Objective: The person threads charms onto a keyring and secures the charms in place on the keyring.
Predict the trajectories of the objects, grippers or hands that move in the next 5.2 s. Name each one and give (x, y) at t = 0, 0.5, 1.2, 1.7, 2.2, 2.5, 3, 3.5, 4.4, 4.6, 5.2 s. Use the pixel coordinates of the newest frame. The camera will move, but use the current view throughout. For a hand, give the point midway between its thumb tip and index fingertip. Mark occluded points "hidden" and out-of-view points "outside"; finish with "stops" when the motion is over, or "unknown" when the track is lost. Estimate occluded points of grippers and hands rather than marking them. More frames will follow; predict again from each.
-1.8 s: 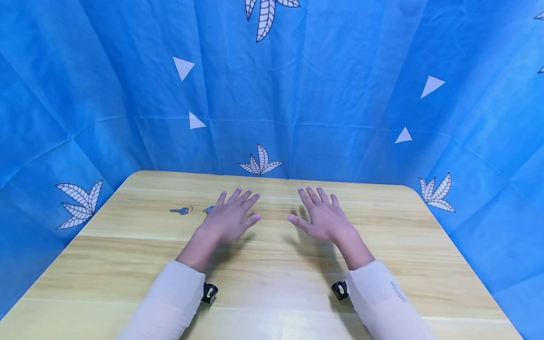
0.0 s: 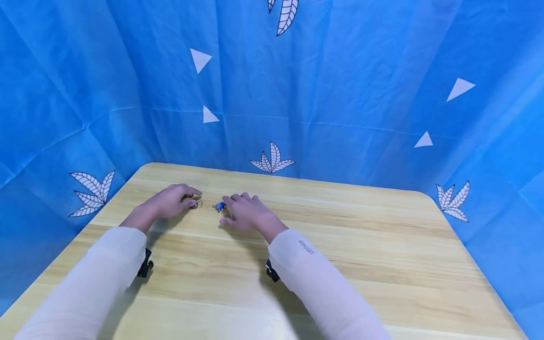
silver key on a keyring: (193, 205) (193, 205) (196, 206) (197, 209) (196, 209) (194, 210) (197, 211) (217, 205) (268, 200) (280, 202) (300, 202)
left hand: (194, 198) (198, 202) (194, 207) (194, 207) (193, 206) (191, 205) (196, 203) (208, 197) (256, 193) (268, 196) (287, 196)
right hand: (217, 210) (210, 206) (210, 209) (211, 208) (217, 206) (214, 207) (217, 199) (227, 193) (269, 191) (281, 192) (303, 195)

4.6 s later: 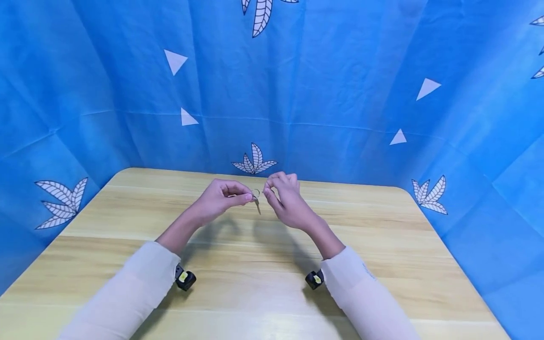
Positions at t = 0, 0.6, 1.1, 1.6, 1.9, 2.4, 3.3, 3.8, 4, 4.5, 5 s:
silver key on a keyring: (257, 201) (273, 200) (284, 202) (282, 200) (283, 201) (283, 202) (283, 203) (282, 204) (277, 202) (273, 199) (271, 200)
left hand: (248, 197) (268, 196) (277, 197) (274, 196) (275, 197) (274, 198) (275, 201) (274, 201) (271, 197) (268, 192) (266, 193)
right hand: (261, 193) (283, 194) (288, 193) (286, 195) (286, 196) (285, 196) (284, 196) (285, 195) (284, 193) (280, 194) (276, 200)

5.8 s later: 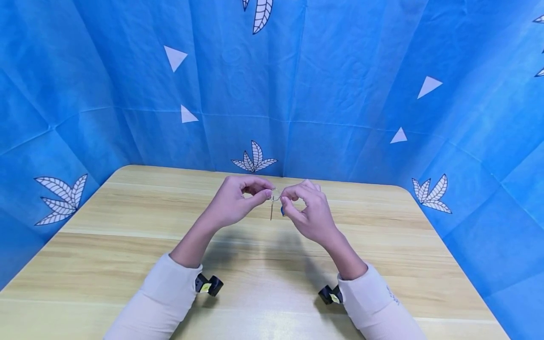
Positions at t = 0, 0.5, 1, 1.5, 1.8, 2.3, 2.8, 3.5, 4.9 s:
silver key on a keyring: (273, 202) (271, 205) (274, 202) (277, 197) (276, 196) (274, 196) (268, 196) (269, 197) (276, 191)
left hand: (268, 192) (269, 196) (271, 192) (278, 199) (275, 198) (274, 202) (275, 199) (277, 202) (269, 196)

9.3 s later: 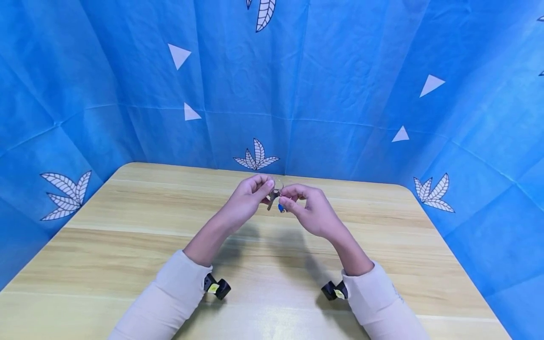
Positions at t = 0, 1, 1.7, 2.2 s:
silver key on a keyring: (275, 194) (272, 231) (270, 235) (271, 237)
small blue charm: (281, 207) (284, 239) stops
left hand: (271, 185) (266, 223) (261, 229) (260, 228)
right hand: (276, 198) (278, 236) stops

